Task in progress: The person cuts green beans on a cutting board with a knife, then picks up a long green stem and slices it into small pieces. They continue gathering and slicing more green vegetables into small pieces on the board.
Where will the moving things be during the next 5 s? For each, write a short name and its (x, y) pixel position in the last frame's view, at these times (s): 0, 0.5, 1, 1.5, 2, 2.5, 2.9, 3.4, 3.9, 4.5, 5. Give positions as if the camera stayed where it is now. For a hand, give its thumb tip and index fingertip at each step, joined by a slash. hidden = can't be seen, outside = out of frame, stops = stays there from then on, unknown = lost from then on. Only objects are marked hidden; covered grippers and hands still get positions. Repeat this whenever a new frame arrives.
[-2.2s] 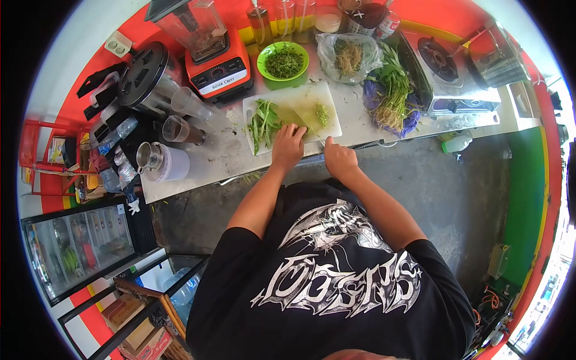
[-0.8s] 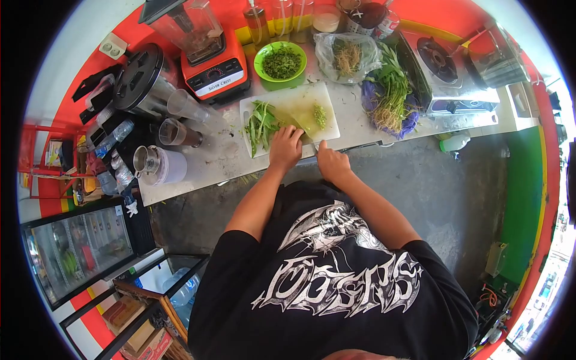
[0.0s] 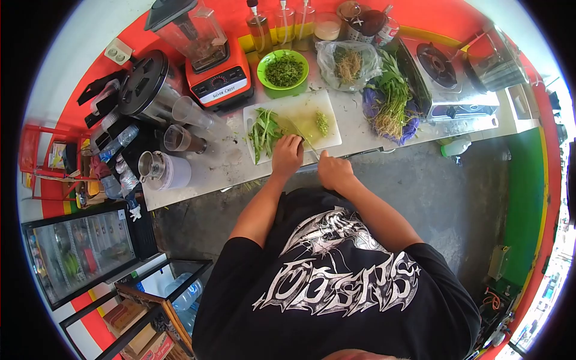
kitchen knife: (309, 144) (307, 143) (306, 143) (304, 142) (300, 143) (298, 140) (298, 139) (295, 136) (296, 136) (292, 131) (310, 128)
left hand: (301, 142)/(301, 138) (300, 143)/(300, 137) (301, 142)/(300, 137) (300, 142)/(299, 137) (300, 143)/(298, 140) (300, 144)/(298, 142) (300, 143)/(298, 142) (300, 142)/(298, 143) (298, 144)/(296, 141) (293, 145)/(294, 143) (264, 140)/(260, 137)
right hand: (324, 167)/(327, 158) (324, 165)/(326, 157) (322, 163)/(324, 156) (323, 160)/(324, 158) (319, 163)/(322, 158) (315, 156)/(317, 153) (314, 158)/(316, 153) (312, 157)/(314, 149) (310, 151)/(313, 148) (304, 149)/(311, 145) (314, 147)/(323, 145)

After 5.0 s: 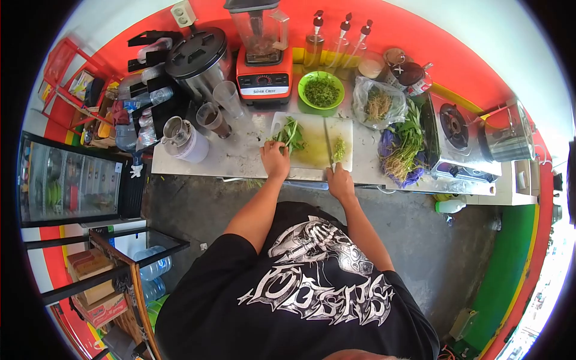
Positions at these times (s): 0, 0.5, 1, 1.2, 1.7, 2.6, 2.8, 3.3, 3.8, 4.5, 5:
long green stem: (283, 145) (305, 152) (318, 147) (325, 146) (327, 158) (329, 160) (329, 160) (327, 159) stops
left hand: (286, 147)/(283, 143) (302, 158)/(304, 153) (310, 155)/(317, 145) (315, 152)/(323, 145) (314, 161)/(323, 157) (319, 162)/(330, 158) (320, 161)/(330, 157) (318, 161)/(328, 158) (317, 162)/(326, 159) (316, 160)/(323, 158) (319, 157)/(323, 156)
right hand: (328, 167)/(336, 168) (337, 165)/(342, 169) (342, 160)/(343, 171) (343, 168)/(345, 178) (340, 168)/(342, 181) (331, 165)/(338, 170) (331, 169)/(338, 175) (328, 165)/(335, 171) stops

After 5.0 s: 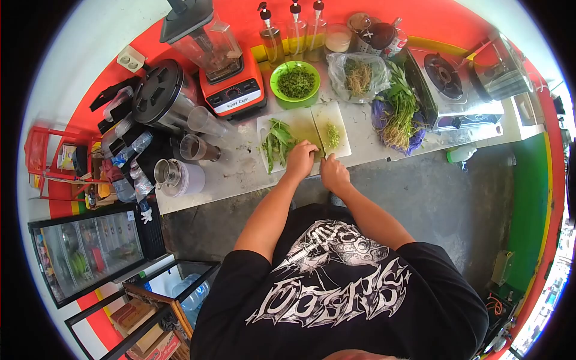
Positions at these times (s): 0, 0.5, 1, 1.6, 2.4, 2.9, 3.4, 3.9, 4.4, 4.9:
long green stem: (319, 149) (318, 149) (316, 149) (314, 152) (310, 155) (311, 158) (309, 156) (309, 155) (309, 154) (316, 148)
left hand: (313, 150)/(317, 148) (312, 150)/(315, 148) (312, 150)/(315, 147) (309, 153)/(311, 150) (300, 167)/(312, 153) (302, 166)/(311, 152) (300, 164)/(309, 152) (301, 162)/(308, 151) (303, 160)/(309, 150) (310, 153)/(314, 147)

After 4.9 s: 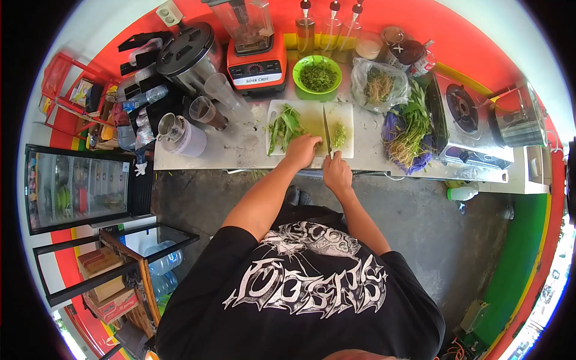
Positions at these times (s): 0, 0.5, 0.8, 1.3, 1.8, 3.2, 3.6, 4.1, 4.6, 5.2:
kitchen knife: (328, 137) (324, 136) (322, 136) (321, 133) (320, 134) (318, 134) stops
long green stem: (320, 142) (320, 143) (319, 144) (319, 143) (312, 143) (312, 145) (313, 146) (310, 150) stops
left hand: (313, 146)/(319, 141) (314, 145)/(320, 141) (314, 145)/(318, 142) (314, 144)/(317, 144) (311, 146)/(308, 143) (313, 147)/(309, 144) (310, 147)/(309, 146) (298, 154)/(309, 149) (297, 157)/(310, 149) (297, 161)/(308, 149)
right hand: (328, 154)/(336, 156) (324, 160)/(331, 156) (324, 162)/(331, 156) (323, 156)/(329, 151) (321, 156)/(328, 151) (320, 158)/(326, 152) (319, 158)/(326, 154) (317, 163)/(325, 157) (317, 160)/(324, 155) (316, 157)/(324, 153)

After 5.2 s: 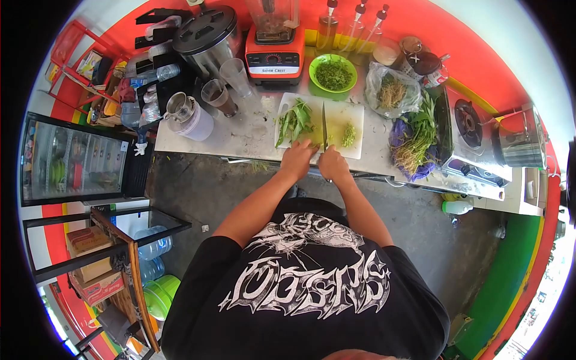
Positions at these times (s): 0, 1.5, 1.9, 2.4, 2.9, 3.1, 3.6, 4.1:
kitchen knife: (325, 133) (321, 133) (321, 132) (320, 128) (318, 128) (320, 133) (348, 132) (338, 136)
left hand: (305, 155)/(317, 145) (309, 152)/(316, 146) (307, 149)/(314, 147) (309, 150)/(315, 148) (308, 150)/(313, 149) (312, 149)/(316, 147) (318, 143)/(317, 142) (329, 142)/(327, 140)
right hand: (324, 154)/(332, 151) (322, 157)/(327, 153) (321, 157)/(327, 153) (319, 154)/(326, 148) (315, 152)/(323, 146) (321, 158)/(328, 154) (346, 154)/(352, 153) (337, 155)/(345, 155)

